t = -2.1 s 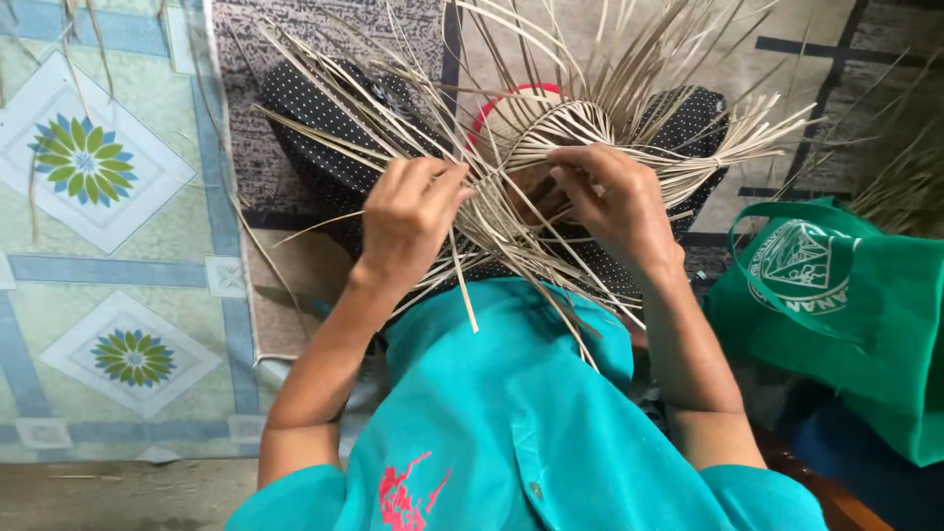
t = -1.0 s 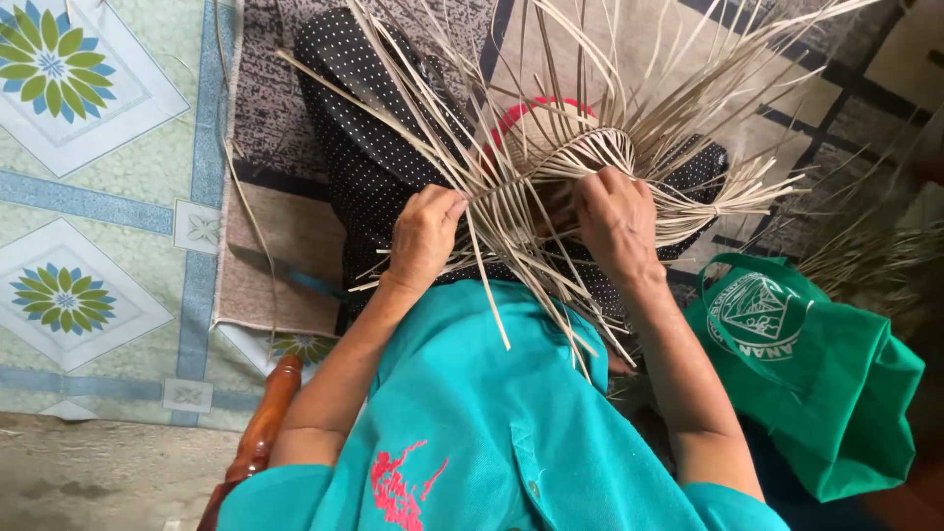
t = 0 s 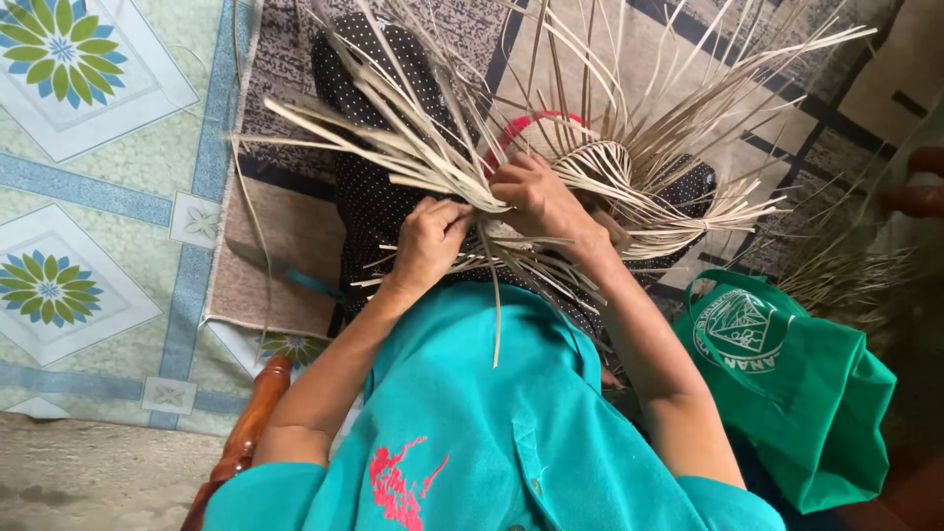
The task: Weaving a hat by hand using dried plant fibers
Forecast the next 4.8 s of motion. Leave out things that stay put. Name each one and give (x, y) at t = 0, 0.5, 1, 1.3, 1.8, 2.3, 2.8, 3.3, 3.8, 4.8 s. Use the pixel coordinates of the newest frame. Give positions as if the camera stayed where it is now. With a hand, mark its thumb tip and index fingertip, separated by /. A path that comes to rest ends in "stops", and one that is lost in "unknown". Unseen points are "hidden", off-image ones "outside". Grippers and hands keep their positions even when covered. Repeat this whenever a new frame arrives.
left hand: (471, 218)/(474, 216) (458, 209)/(459, 204) (481, 220)/(490, 213) (480, 219)/(477, 220) (489, 219)/(488, 224) (483, 213)/(485, 213) (492, 210)/(486, 212) (489, 204)/(491, 205) (489, 205)/(489, 198) (493, 199)/(497, 193)
right hand: (491, 220)/(500, 207) (495, 213)/(501, 213) (494, 212)/(494, 220) (477, 199)/(483, 195) (483, 206)/(484, 208) (492, 218)/(494, 213) (489, 198)/(499, 192) (504, 208)/(503, 202) (508, 193)/(502, 181) (498, 175)/(498, 174)

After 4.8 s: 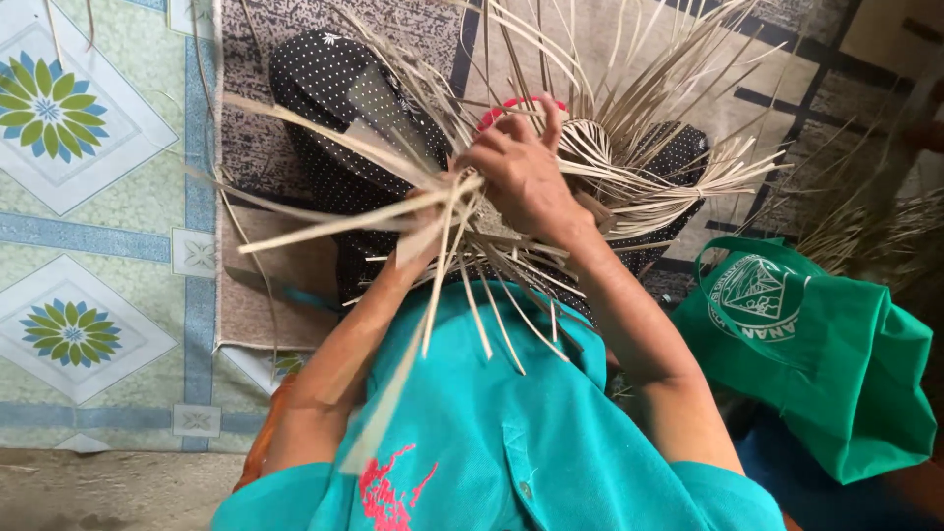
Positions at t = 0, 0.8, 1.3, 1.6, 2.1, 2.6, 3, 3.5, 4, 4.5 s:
left hand: (467, 197)/(471, 190) (481, 191)/(475, 183) (472, 194)/(475, 186) (483, 187)/(479, 171) (494, 190)/(489, 188) (498, 189)/(499, 180) (495, 183)/(497, 173) (505, 182)/(499, 177) (507, 172)/(499, 171) (511, 172)/(501, 170)
right hand: (465, 173)/(464, 171) (484, 171)/(479, 169) (476, 169)/(472, 170) (499, 170)/(495, 172) (484, 158)/(489, 159) (497, 168)/(505, 167) (504, 179)/(508, 172) (493, 147)/(491, 142) (507, 154)/(527, 146) (530, 211)/(537, 198)

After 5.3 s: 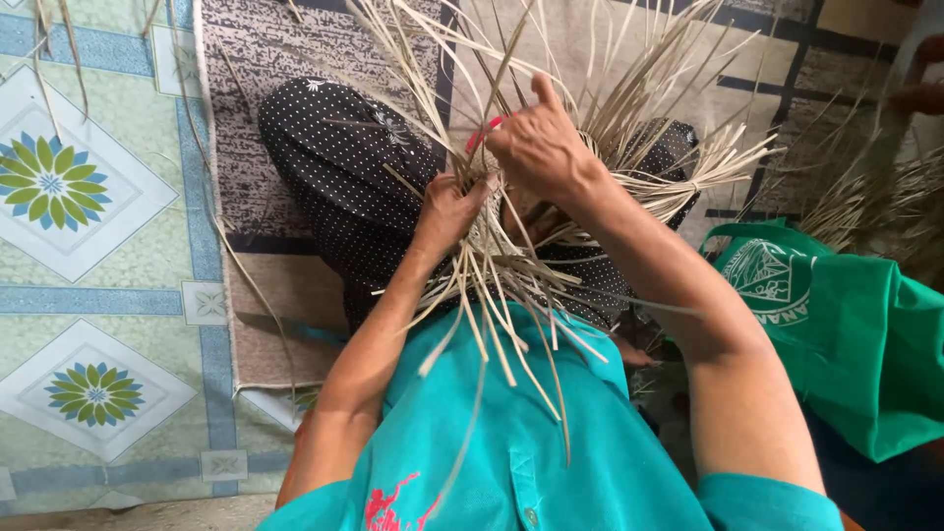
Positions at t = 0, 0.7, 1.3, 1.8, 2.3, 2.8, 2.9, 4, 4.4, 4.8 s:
partly woven straw hat with red trim: (528, 195) (533, 190) (525, 191) (521, 189) (521, 187) (522, 192) (524, 190) (512, 190) stops
left hand: (492, 180)/(476, 205) (499, 183)/(488, 181) (452, 157)/(445, 161) (443, 220)/(449, 234) (205, 205)/(205, 191) (511, 244)/(499, 196) (512, 245)/(499, 195) (437, 227)/(434, 231) stops
right hand: (497, 138)/(518, 161) (589, 46)/(566, 54) (574, 300)/(561, 310) (558, 211)/(548, 195) (499, 172)/(502, 175) (494, 176)/(498, 167) (493, 188)/(498, 178) (470, 180)/(488, 173) (519, 220)/(518, 189) (449, 214)/(432, 213)

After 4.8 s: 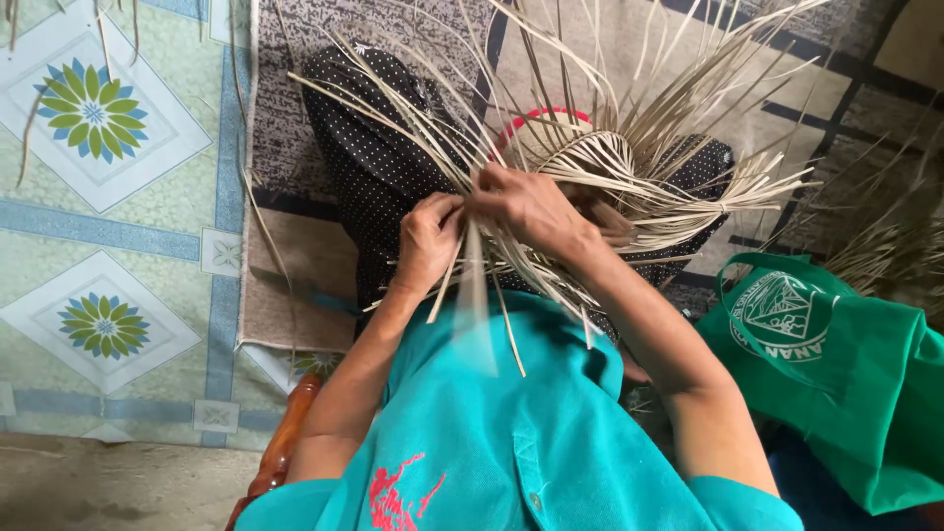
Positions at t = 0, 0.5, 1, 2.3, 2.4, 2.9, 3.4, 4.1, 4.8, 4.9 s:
left hand: (465, 211)/(468, 209) (462, 220)/(468, 217) (465, 223)/(469, 219) (480, 230)/(467, 232) (481, 224)/(473, 228) (484, 213)/(482, 221) (482, 210)/(484, 221) (484, 213)/(485, 197) (486, 210)/(487, 198) (491, 206)/(491, 205)
right hand: (485, 199)/(470, 196) (521, 213)/(521, 169) (462, 227)/(486, 201) (468, 196)/(472, 196) (474, 203)/(482, 197) (485, 221)/(483, 208) (503, 210)/(504, 215) (484, 197)/(490, 187) (490, 203)/(488, 191) (494, 211)/(502, 199)

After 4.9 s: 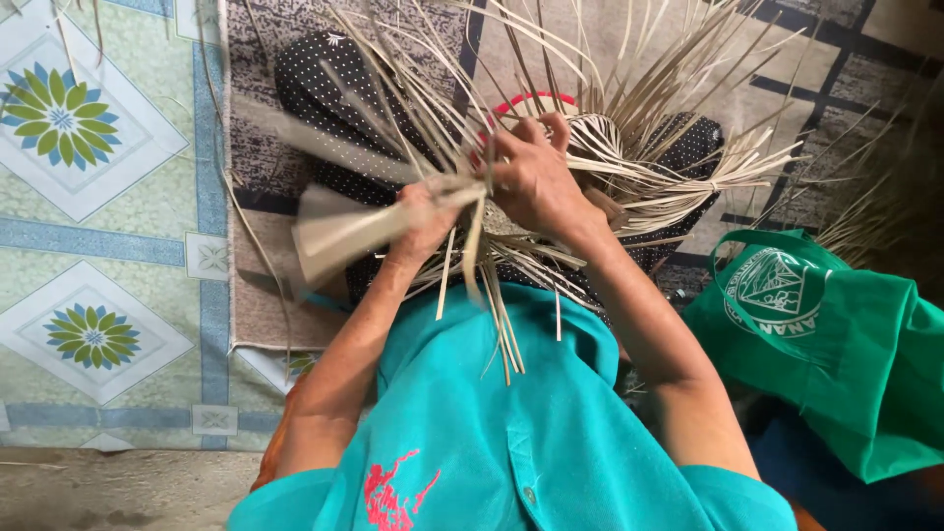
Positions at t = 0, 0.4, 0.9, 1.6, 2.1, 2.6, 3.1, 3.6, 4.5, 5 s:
left hand: (475, 191)/(476, 190) (480, 195)/(476, 193) (483, 193)/(477, 196) (483, 191)/(482, 189) (484, 188)/(477, 184) (487, 192)/(483, 175) (491, 190)/(490, 187) (489, 189)/(486, 191) (500, 188)/(495, 187) (501, 179)/(499, 178)
right hand: (479, 196)/(486, 183) (465, 173)/(475, 168) (457, 174)/(477, 164) (485, 197)/(494, 202) (477, 180)/(504, 168) (467, 162)/(478, 152) (495, 188)/(500, 192) (498, 180)/(506, 178) (503, 188)/(506, 185) (514, 190)/(518, 182)

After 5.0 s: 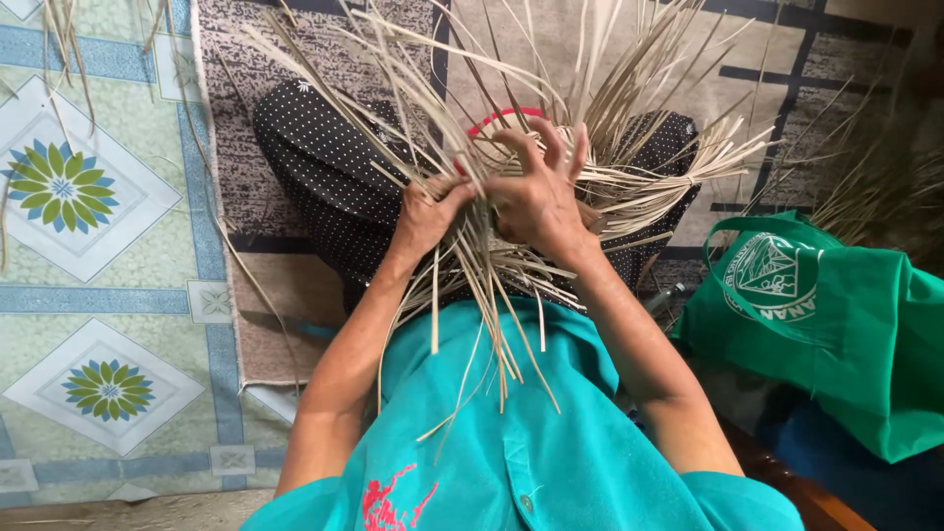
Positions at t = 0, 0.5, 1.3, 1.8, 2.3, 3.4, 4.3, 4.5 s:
left hand: (477, 189)/(475, 188) (482, 192)/(476, 185) (481, 191)/(482, 192) (492, 192)/(487, 186) (501, 189)/(487, 191) (495, 181)/(490, 182) (486, 171)/(480, 171) (492, 182)/(483, 179)
right hand: (491, 197)/(492, 189) (473, 153)/(489, 160) (475, 153)/(487, 153) (485, 154)/(487, 155) (494, 180)/(499, 164) (525, 180)/(531, 176) outside unknown

